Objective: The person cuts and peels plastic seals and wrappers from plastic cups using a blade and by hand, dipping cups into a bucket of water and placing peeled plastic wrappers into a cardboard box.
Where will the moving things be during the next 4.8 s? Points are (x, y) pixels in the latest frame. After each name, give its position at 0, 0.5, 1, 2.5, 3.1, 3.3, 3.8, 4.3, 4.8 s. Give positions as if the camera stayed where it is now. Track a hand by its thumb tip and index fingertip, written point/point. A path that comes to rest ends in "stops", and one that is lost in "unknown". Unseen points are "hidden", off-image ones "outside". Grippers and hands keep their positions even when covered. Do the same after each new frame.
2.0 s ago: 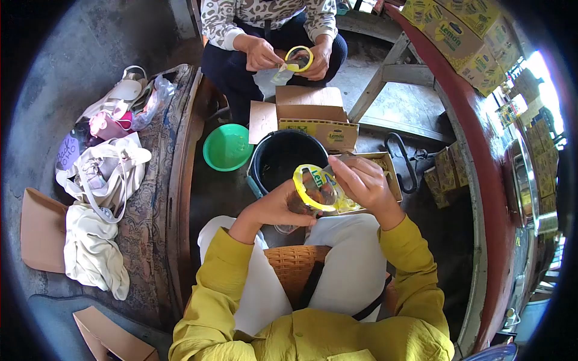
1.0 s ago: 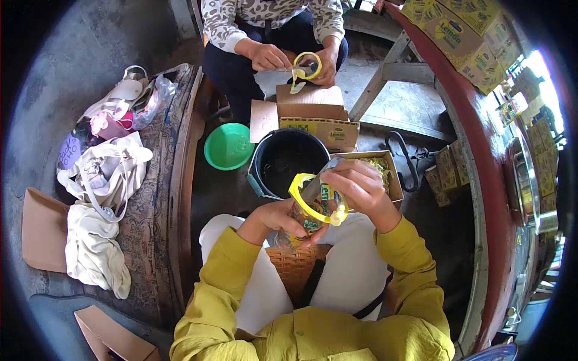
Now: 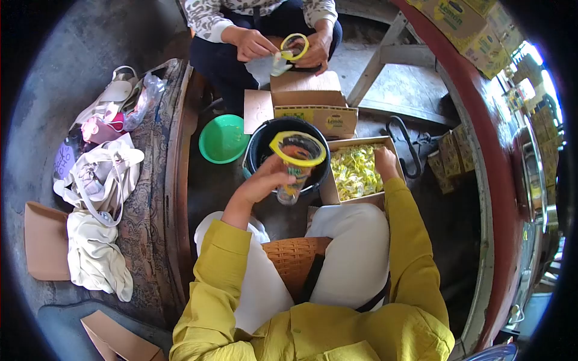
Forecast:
clear plastic cup with yellow rim: (295, 163) (295, 157) (288, 173) (302, 186) (305, 188) (305, 187) (311, 191) (315, 190) (313, 178)
small metal blade: (359, 132) (352, 136) (342, 142) (348, 162) (324, 176) (323, 173) (341, 173) (348, 174) (366, 148)
left hand: (293, 180)/(303, 151) (288, 156)/(299, 138) (291, 200)/(296, 152) (305, 216)/(304, 168) (305, 209)/(306, 171) (305, 209)/(306, 170) (309, 217)/(314, 172) (309, 222)/(318, 168) (308, 210)/(315, 163)
right hand: (377, 154)/(378, 156) (383, 154)/(382, 157) (365, 147)/(360, 139) (369, 163)/(352, 149) (358, 180)/(332, 166) (359, 180)/(333, 169) (363, 184)/(341, 167) (359, 195)/(347, 177) (369, 171)/(357, 144)

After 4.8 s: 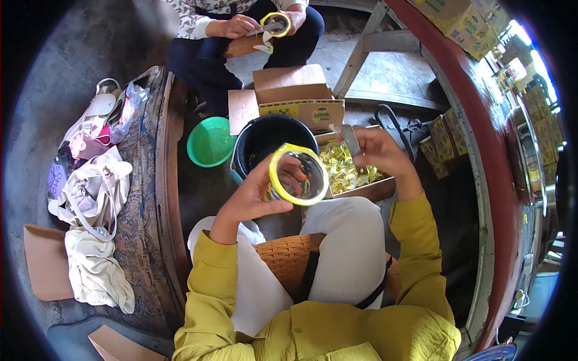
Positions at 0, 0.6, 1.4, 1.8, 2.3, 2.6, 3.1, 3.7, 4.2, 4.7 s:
clear plastic cup with yellow rim: (295, 178) (292, 156) (236, 163) (240, 159) (252, 166) (253, 167) (258, 171) (270, 175) (273, 183) (257, 189)
small metal blade: (350, 141) (354, 159) (310, 131) (293, 159) (295, 166) (296, 164) (303, 160) (313, 155) (313, 152) (315, 157)
left hand: (293, 211)/(297, 161) (296, 183)/(291, 144) (274, 180)/(219, 148) (264, 182)/(225, 139) (279, 190)/(229, 151) (279, 192)/(230, 153) (288, 193)/(232, 154) (295, 203)/(248, 153) (296, 215)/(257, 157) (261, 225)/(254, 155)
right hand: (356, 164)/(341, 138) (359, 161)/(356, 147) (303, 157)/(312, 144) (290, 175)/(299, 163) (296, 180)/(302, 171) (296, 181)/(302, 173) (301, 178)/(308, 166) (309, 175)/(317, 160) (310, 171)/(319, 155) (310, 179)/(322, 165)

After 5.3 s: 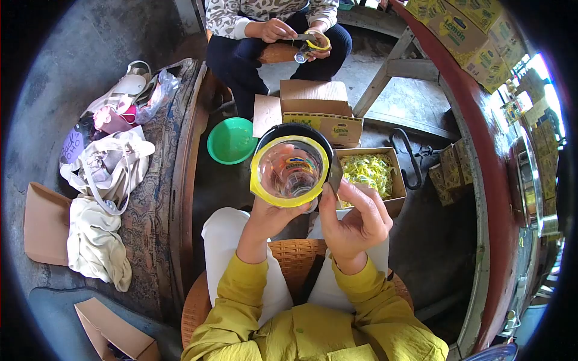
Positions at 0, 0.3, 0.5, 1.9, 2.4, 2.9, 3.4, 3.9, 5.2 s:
clear plastic cup with yellow rim: (291, 173) (294, 172) (298, 173) (304, 188) (301, 180) (299, 175) (308, 186) (295, 176) (301, 179)
small metal blade: (335, 174) (336, 170) (341, 165) (345, 163) (342, 161) (341, 165) (348, 161) (340, 173) (348, 167)
left hand: (314, 204)/(284, 146) (318, 205)/(287, 145) (321, 208)/(291, 149) (317, 225)/(307, 163) (319, 213)/(294, 153) (326, 203)/(296, 150) (328, 221)/(308, 162) (318, 207)/(297, 154) (321, 212)/(303, 156)
right hand: (328, 187)/(340, 179) (330, 184)/(341, 175) (334, 179)/(345, 170) (338, 178)/(350, 167) (338, 177)/(349, 165) (335, 178)/(346, 169) (343, 176)/(355, 166) (333, 187)/(345, 178) (338, 181)/(351, 174)

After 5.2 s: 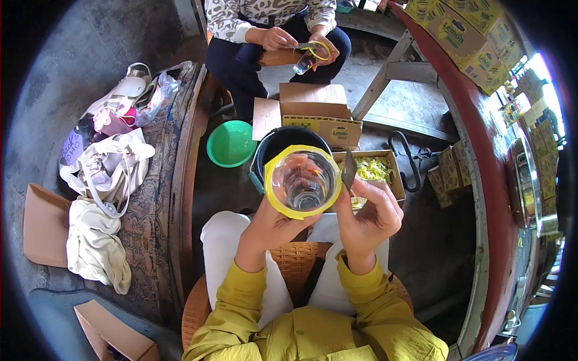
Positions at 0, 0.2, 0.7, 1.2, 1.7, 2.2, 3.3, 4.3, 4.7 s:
clear plastic cup with yellow rim: (303, 182) (300, 181) (307, 185) (300, 178) (308, 186) (306, 185) (307, 188) (298, 199) (301, 193)
small metal blade: (349, 171) (343, 172) (353, 170) (343, 175) (350, 168) (348, 170) (350, 172) (333, 174) (340, 166)
left hand: (322, 215)/(304, 160) (320, 214)/(302, 160) (323, 222)/(309, 163) (322, 209)/(301, 156) (323, 220)/(309, 166) (322, 221)/(307, 165) (319, 226)/(309, 168) (314, 236)/(310, 178) (308, 227)/(301, 174)
right hand: (339, 185)/(352, 178) (336, 187)/(347, 181) (342, 185)/(357, 175) (333, 189)/(347, 183) (340, 183)/(354, 175) (339, 186)/(352, 177) (339, 190)/(352, 179) (331, 188)/(338, 180) (334, 185)/(345, 172)

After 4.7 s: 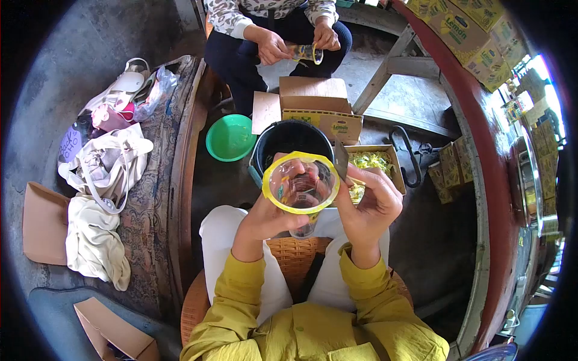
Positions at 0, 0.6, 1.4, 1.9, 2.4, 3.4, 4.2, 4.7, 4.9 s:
clear plastic cup with yellow rim: (301, 188) (293, 172) (306, 172) (310, 174) (306, 165) (306, 170) (304, 179) (300, 185) (299, 184)
small metal blade: (340, 160) (335, 172) (349, 165) (359, 156) (350, 159) (347, 161) (341, 161) (335, 165) (334, 164)
left hand: (308, 223)/(301, 167) (309, 198)/(285, 150) (329, 213)/(286, 157) (326, 214)/(296, 155) (312, 189)/(297, 139) (324, 202)/(304, 148) (320, 211)/(309, 158) (319, 220)/(309, 165) (320, 218)/(308, 162)
right hand: (335, 179)/(346, 166) (331, 185)/(343, 176) (337, 179)/(350, 174) (347, 173)/(361, 165) (341, 175)/(352, 166) (337, 176)/(351, 168) (340, 176)/(348, 166) (335, 181)/(343, 168) (336, 180)/(342, 167)

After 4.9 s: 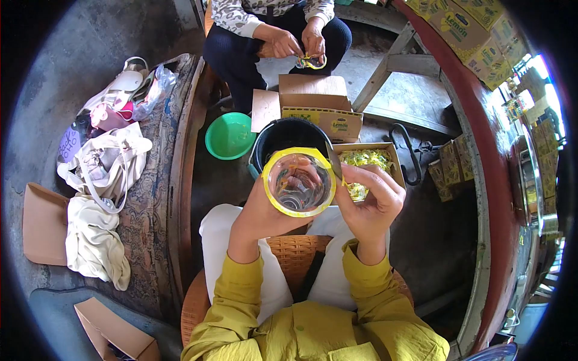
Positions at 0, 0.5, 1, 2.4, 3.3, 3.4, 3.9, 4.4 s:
clear plastic cup with yellow rim: (299, 182) (294, 181) (304, 184) (310, 178) (296, 170) (297, 171) (300, 178) (307, 188)
small metal blade: (334, 162) (331, 163) (339, 159) (345, 157) (340, 166) stops
left hand: (320, 216)/(308, 160) (317, 214)/(303, 162) (321, 212)/(305, 158) (324, 213)/(310, 154) (317, 204)/(301, 146) (318, 204)/(300, 147) (317, 216)/(303, 155) (318, 224)/(315, 166)

